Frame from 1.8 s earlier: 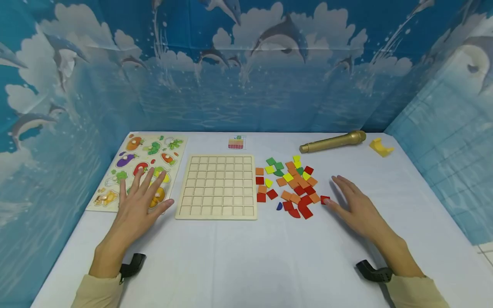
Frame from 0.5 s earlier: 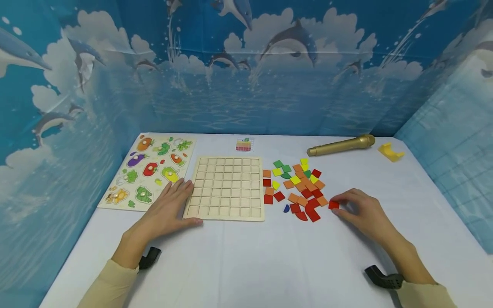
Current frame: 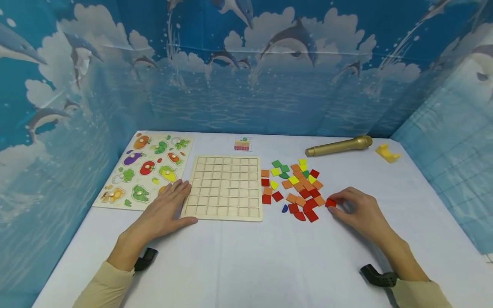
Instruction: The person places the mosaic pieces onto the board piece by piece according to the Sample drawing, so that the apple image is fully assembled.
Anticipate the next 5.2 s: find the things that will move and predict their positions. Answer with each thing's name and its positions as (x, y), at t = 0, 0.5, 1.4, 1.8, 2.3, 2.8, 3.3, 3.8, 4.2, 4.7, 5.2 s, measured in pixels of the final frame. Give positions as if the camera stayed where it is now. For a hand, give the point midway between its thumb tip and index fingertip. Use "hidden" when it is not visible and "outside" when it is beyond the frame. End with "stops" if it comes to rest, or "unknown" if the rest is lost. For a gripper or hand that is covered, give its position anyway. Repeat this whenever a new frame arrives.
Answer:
red square mosaic tile: (330, 203) (323, 196) (256, 194) (223, 196) (198, 199) (192, 200) stops
right hand: (337, 205) (329, 197) (262, 196) (228, 198) (205, 200) (199, 201) (199, 199) (201, 200) (219, 194) (260, 182) (273, 182)

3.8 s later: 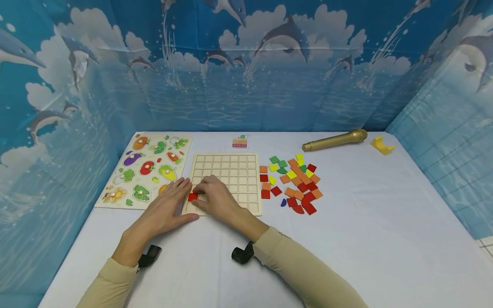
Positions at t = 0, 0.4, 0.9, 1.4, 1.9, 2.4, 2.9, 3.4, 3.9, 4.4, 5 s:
red square mosaic tile: (263, 178) (263, 178) (263, 178) (263, 178) (264, 178) (258, 177) (231, 185) (208, 194) (203, 196) stops
right hand: (201, 197) (218, 190) (258, 178) (271, 178) (271, 178) (266, 178) (238, 186) (216, 195) (211, 197) (210, 198) (215, 192)

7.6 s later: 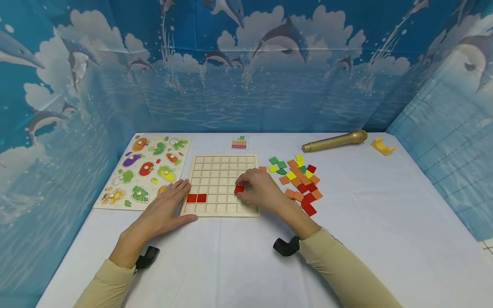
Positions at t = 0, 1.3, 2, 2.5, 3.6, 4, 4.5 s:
red square mosaic tile: (240, 189) (211, 197) stops
red square mosaic tile: (311, 169) (311, 169) (311, 169) (311, 169) (311, 167) (311, 167) (301, 167)
right hand: (244, 190) (216, 199) (235, 192) (273, 180) (319, 168) (319, 168) (308, 167)

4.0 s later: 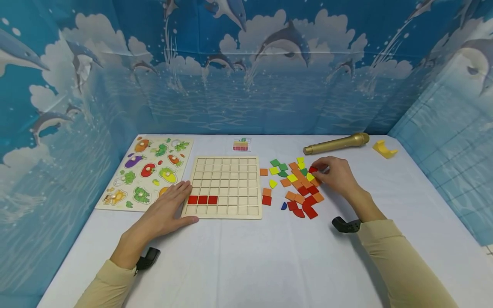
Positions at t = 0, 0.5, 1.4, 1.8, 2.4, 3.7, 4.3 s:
red square mosaic tile: (313, 169) (303, 169) (252, 186) (233, 196) (223, 200) stops
right hand: (320, 170) (309, 170) (257, 187) (239, 197) (227, 201) (271, 202) (273, 204)

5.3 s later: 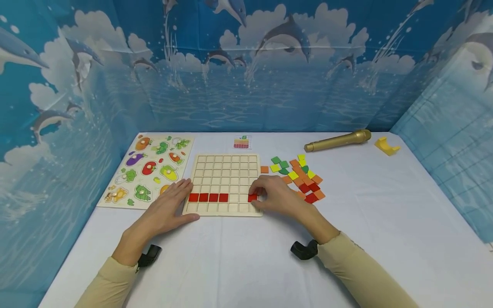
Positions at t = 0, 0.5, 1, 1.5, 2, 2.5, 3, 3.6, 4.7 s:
red square mosaic tile: (253, 198) (238, 198) (234, 198) stops
red square mosaic tile: (314, 187) (314, 187) (314, 187) (314, 187) (314, 187) (315, 186) (316, 187) (307, 185) (244, 196)
right hand: (258, 200) (244, 198) (239, 199) (256, 192) (299, 185) (320, 187) (321, 188) (313, 187) (249, 197)

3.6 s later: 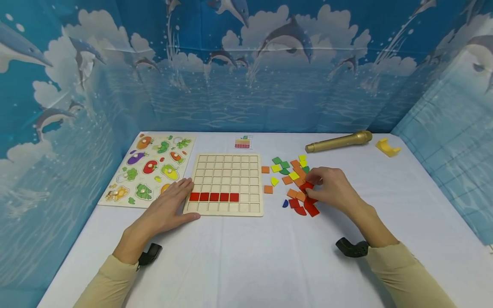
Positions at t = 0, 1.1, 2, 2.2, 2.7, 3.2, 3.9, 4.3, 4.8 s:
red square mosaic tile: (308, 186) (244, 196) stops
red square mosaic tile: (294, 204) (294, 204) (294, 204) (294, 204) (293, 206) (291, 205) (244, 204) (234, 206) (232, 206)
right hand: (313, 187) (250, 197) (284, 195) (294, 198) (299, 208) (295, 207) (249, 206) (240, 207) (243, 207)

